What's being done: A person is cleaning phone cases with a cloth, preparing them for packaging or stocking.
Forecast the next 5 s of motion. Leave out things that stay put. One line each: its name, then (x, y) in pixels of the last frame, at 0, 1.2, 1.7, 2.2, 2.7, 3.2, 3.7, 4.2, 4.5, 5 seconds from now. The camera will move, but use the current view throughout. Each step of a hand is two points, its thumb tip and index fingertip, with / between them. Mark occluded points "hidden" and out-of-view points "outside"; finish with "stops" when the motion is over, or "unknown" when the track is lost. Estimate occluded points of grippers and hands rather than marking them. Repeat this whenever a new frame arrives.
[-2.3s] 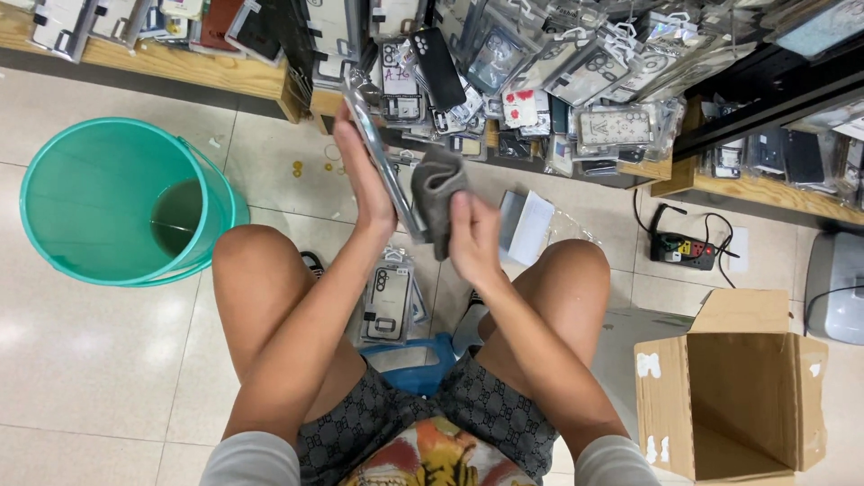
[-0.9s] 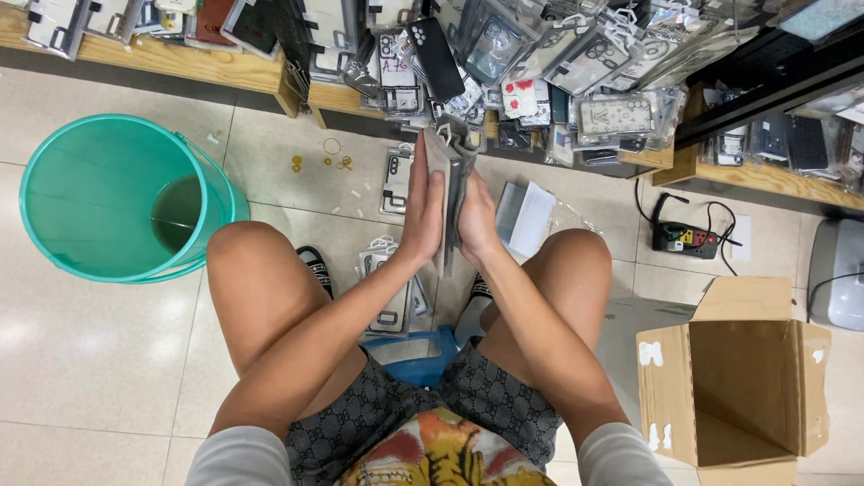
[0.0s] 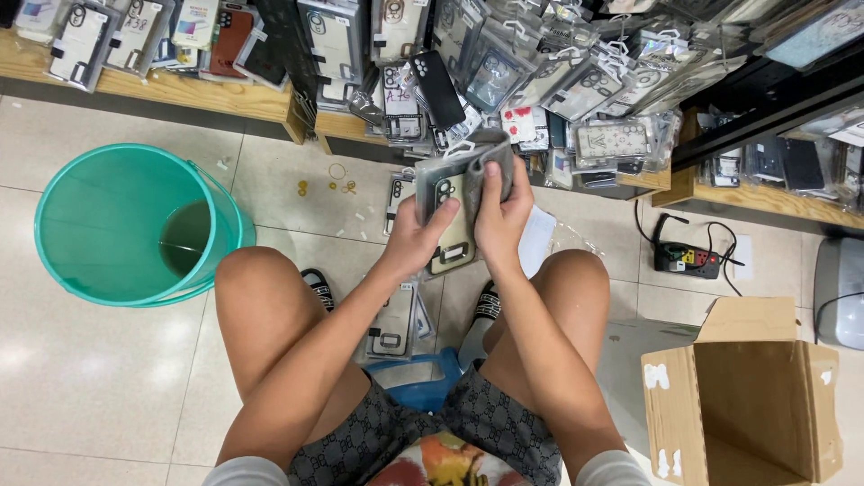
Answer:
gray cleaning cloth: (489, 169) (487, 177) (512, 171) (479, 198) (469, 210) (451, 224) (435, 237) (496, 212) (455, 245) (457, 240)
packaged clear phone case with black trim: (451, 209) (438, 202) (460, 207) (452, 192) (449, 188) (449, 186) (435, 183) (420, 215) (412, 220) (428, 210)
left hand: (463, 190)/(447, 217) (427, 215)/(461, 196) (444, 214)/(475, 202) (453, 202)/(454, 175) (438, 202)/(450, 173) (436, 207)/(447, 169) (428, 193)/(440, 165) (410, 212)/(389, 186) (408, 194)/(383, 159) (467, 256)/(449, 158)
right hand: (486, 163)/(492, 141) (497, 179)/(493, 168) (513, 168)/(523, 154) (476, 187)/(482, 164) (459, 197)/(460, 180) (440, 217)/(435, 197) (434, 228)/(428, 198) (532, 201)/(500, 174) (455, 208)/(441, 201) (469, 201)/(460, 197)

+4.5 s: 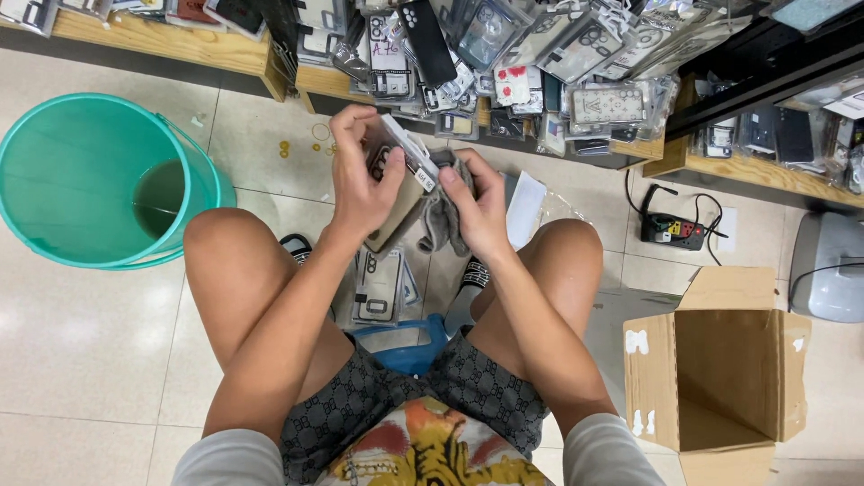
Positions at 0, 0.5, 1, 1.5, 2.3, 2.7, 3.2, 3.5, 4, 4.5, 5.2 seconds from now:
gray cleaning cloth: (445, 209) (447, 205) (446, 202) (457, 196) (461, 217) (458, 206) (473, 182) (479, 189) (453, 192) (448, 195) (445, 186)
packaged clear phone case with black trim: (401, 182) (419, 171) (419, 194) (420, 193) (431, 186) (422, 186) (434, 189) (423, 180) (376, 170) (370, 176) (381, 168)
left hand: (397, 155)/(371, 116) (457, 221)/(441, 116) (435, 247)/(451, 127) (440, 231)/(451, 148) (453, 240)/(449, 143) (445, 247)/(440, 147) (451, 251)/(458, 178) (452, 224)/(447, 162) (444, 191)/(437, 146) (424, 163)/(428, 140) (430, 162)/(432, 133)
right hand: (446, 171)/(431, 163) (461, 164)/(452, 159) (450, 173)/(439, 148) (457, 169)/(445, 155) (454, 204)/(440, 193) (466, 181)/(455, 164) (482, 154)/(467, 140) (507, 151)/(480, 144) (442, 180)/(434, 167) (441, 184)/(433, 152) (448, 190)/(440, 163)

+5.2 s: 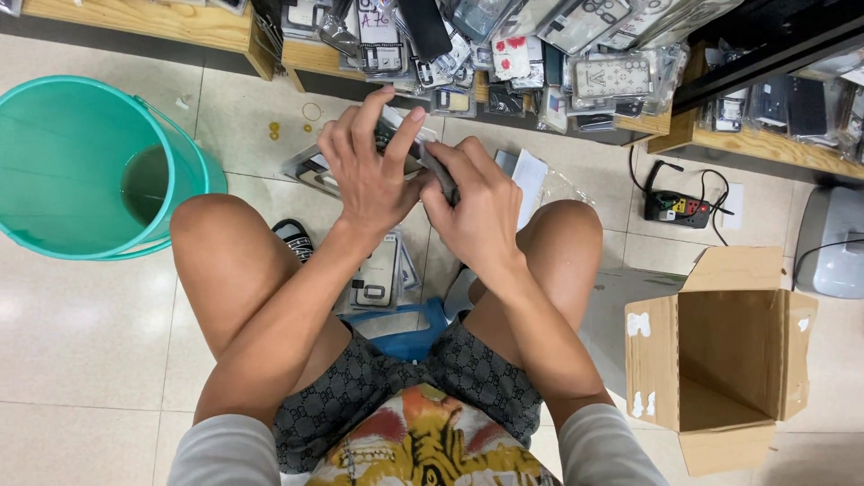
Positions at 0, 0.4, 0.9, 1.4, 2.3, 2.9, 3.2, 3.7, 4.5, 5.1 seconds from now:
gray cleaning cloth: (436, 170) (445, 170) (466, 181) (477, 172) (517, 156) (488, 157) (438, 177) (424, 171) (421, 147) (521, 114)
packaged clear phone case with black trim: (365, 153) (360, 146) (415, 146) (440, 192) (377, 272) (367, 270) stops
left hand: (420, 144)/(421, 112) (433, 164)/(405, 102) (451, 176)/(400, 110) (453, 250)/(459, 150) (406, 238)/(361, 226) (417, 178)/(388, 160) (439, 188)/(425, 153) (392, 163)/(402, 168) (404, 126)/(381, 88) (418, 118)/(387, 76)
right hand: (440, 174)/(431, 145) (445, 178)/(434, 144) (468, 145)/(469, 140) (455, 135)/(472, 127) (540, 105)/(532, 110) (536, 122)/(484, 118) (466, 125)/(428, 145) (464, 126)/(432, 142) (478, 122)/(468, 123) (539, 119)/(486, 113)

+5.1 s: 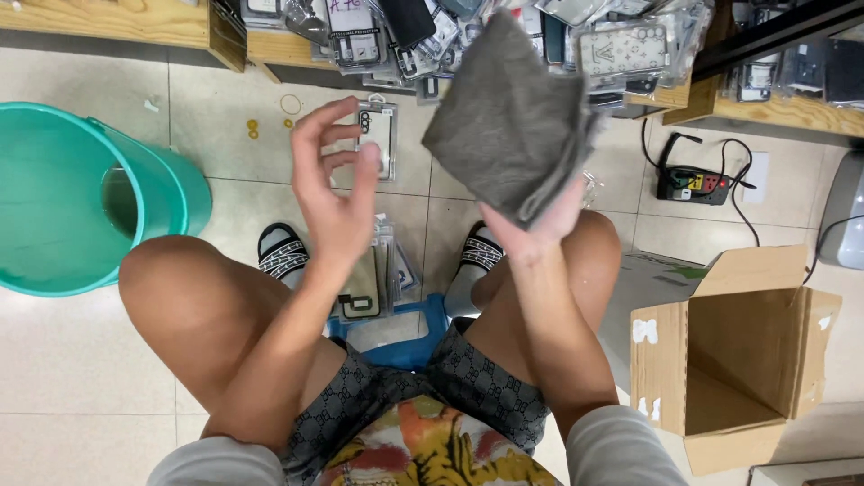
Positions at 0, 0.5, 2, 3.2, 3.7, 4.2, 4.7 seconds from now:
gray cleaning cloth: (510, 121) (591, 127) (425, 173) (410, 183) (489, 136) (497, 118) (405, 176)
packaged clear phone case with white backing: (377, 140) (377, 140) (349, 111) (329, 96) (420, 146) (428, 160) (364, 142)
left hand: (383, 152)/(343, 106) (399, 178)/(360, 169) (343, 144)/(274, 97) (336, 123)/(272, 79) (424, 173)/(379, 122) (421, 174)/(389, 134) (411, 160)/(335, 91)
right hand: (530, 128)/(470, 121) (660, 152)/(601, 108) (389, 193)/(380, 169) (400, 207)/(398, 170) (463, 150)/(462, 128) (465, 143)/(437, 122) (414, 185)/(374, 167)

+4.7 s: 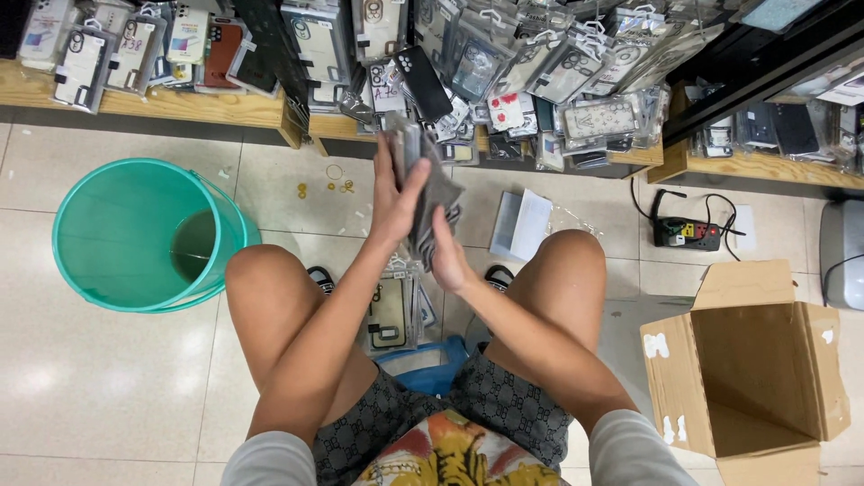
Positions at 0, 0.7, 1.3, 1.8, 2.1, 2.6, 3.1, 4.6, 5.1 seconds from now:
gray cleaning cloth: (436, 196) (395, 206) (475, 141) (478, 155) (468, 155) (474, 159) (435, 169) (462, 164) (406, 199)
packaged clear phone case with white backing: (406, 169) (372, 154) (426, 197) (415, 188) (404, 187) (398, 185) (390, 186) (421, 215) (372, 171)
left hand: (444, 171)/(386, 135) (349, 143)/(391, 125) (388, 166)/(439, 167) (420, 166)/(405, 155) (405, 158)/(394, 168) (392, 151)/(388, 163) (383, 145)/(381, 156) (427, 176)/(419, 163) (360, 138)/(356, 133)
right hand: (444, 199)/(411, 193) (390, 236)/(390, 204) (456, 158)/(458, 132) (472, 162)/(469, 146) (493, 167)/(483, 145) (456, 168)/(453, 147) (465, 161)/(445, 170) (470, 164)/(460, 186) (415, 196)/(407, 189)

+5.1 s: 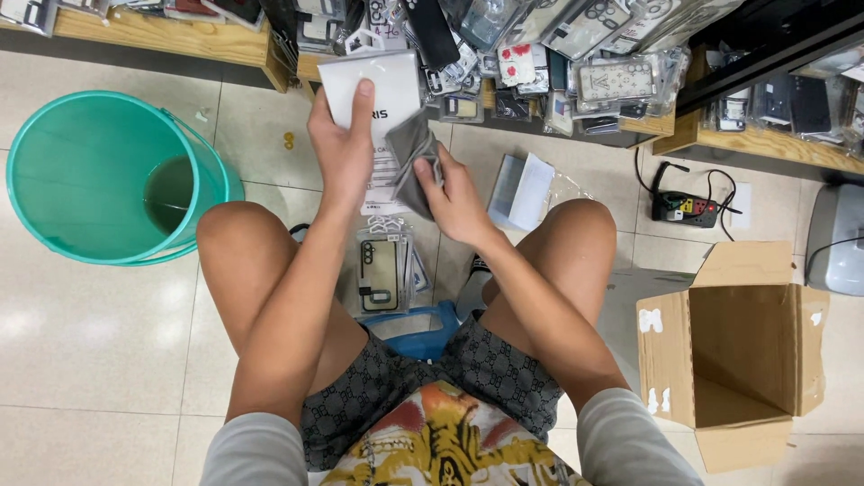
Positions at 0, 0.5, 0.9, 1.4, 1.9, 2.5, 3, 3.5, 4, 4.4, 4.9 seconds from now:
gray cleaning cloth: (413, 159) (412, 157) (395, 156) (410, 176) (430, 170) (434, 153) (397, 168) (396, 159) (386, 194) (494, 128) (511, 121)
packaged clear phone case with white backing: (377, 124) (371, 98) (320, 92) (337, 122) (341, 115) (413, 175) (405, 121) (397, 113) (319, 103) (355, 107) (448, 149)
left hand: (366, 84)/(360, 79) (361, 84)/(313, 70) (346, 82)/(278, 71) (293, 87)/(357, 85) (295, 94)/(372, 51) (410, 159)/(451, 139) (367, 134)/(432, 112) (375, 109)/(430, 96) (254, 73)/(313, 62) (277, 87)/(331, 54) (452, 156)/(445, 131)
right hand: (424, 156)/(414, 147) (415, 165)/(441, 172) (424, 196)/(410, 140) (416, 174)/(413, 165) (430, 172)/(424, 162) (431, 188)/(443, 109) (421, 197)/(416, 129) (414, 182)/(413, 124) (443, 208)/(378, 191) (510, 116)/(495, 101) (573, 113)/(515, 88)

